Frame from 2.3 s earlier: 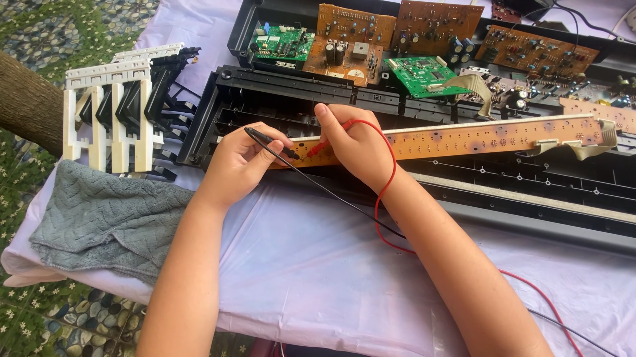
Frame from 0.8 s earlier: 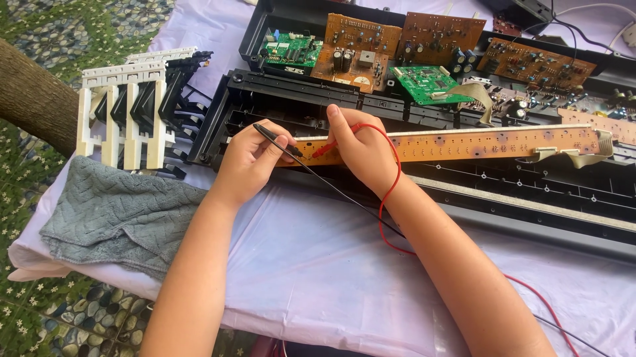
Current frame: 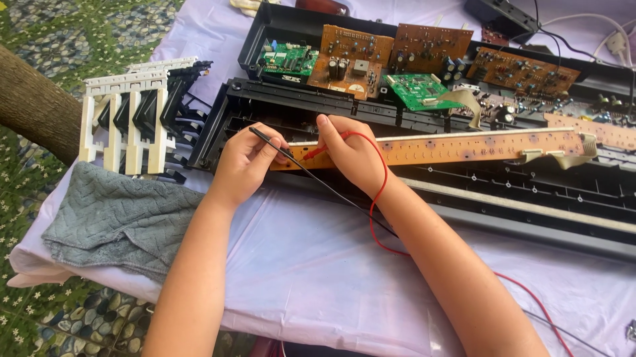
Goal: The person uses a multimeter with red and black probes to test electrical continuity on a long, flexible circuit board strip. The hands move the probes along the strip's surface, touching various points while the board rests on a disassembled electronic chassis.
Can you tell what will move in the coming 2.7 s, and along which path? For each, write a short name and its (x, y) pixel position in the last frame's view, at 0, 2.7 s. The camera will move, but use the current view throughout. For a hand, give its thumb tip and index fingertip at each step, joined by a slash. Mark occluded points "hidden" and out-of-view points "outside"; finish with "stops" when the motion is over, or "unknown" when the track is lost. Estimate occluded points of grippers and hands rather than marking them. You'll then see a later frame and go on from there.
red multimeter probe: (324, 148) (502, 303)

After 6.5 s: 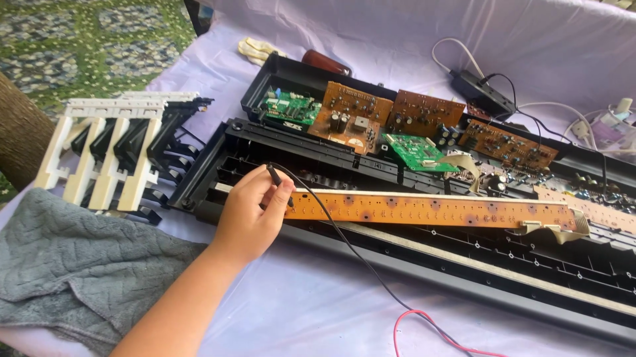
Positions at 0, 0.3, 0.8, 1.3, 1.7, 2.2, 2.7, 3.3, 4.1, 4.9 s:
black multimeter probe: (280, 184) (281, 184) (281, 184) (278, 182) (275, 184) (273, 180) (266, 178) (265, 182) (262, 179) (263, 177)
red multimeter probe: outside outside outside outside (518, 300) (365, 188) (322, 186) (325, 189) (306, 196) (310, 193)
left hand: (288, 179)/(293, 190) (288, 180)/(294, 191) (289, 180)/(293, 191) (287, 179)/(292, 191) (283, 183)/(290, 189) (277, 180)/(282, 162) (278, 177)/(280, 167) (280, 186)/(273, 175) (276, 184)/(269, 171) (276, 182)/(271, 170)

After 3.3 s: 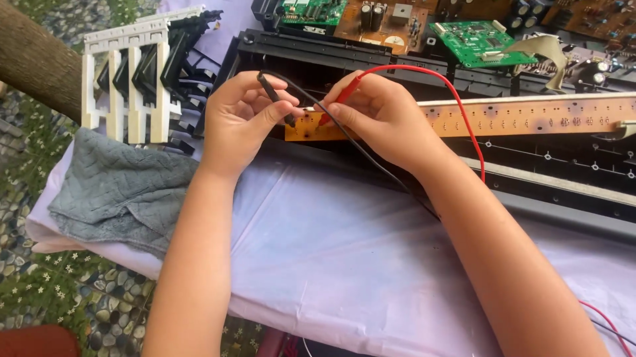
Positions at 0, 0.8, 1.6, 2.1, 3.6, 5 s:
red multimeter probe: (341, 98) (324, 110) (328, 106) (327, 106) (332, 96) (348, 86)
right hand: (330, 106)/(326, 106) (325, 115)/(327, 113) (328, 111)/(325, 110) (330, 108)/(326, 106) (331, 103)/(319, 103) (347, 90)/(341, 92)

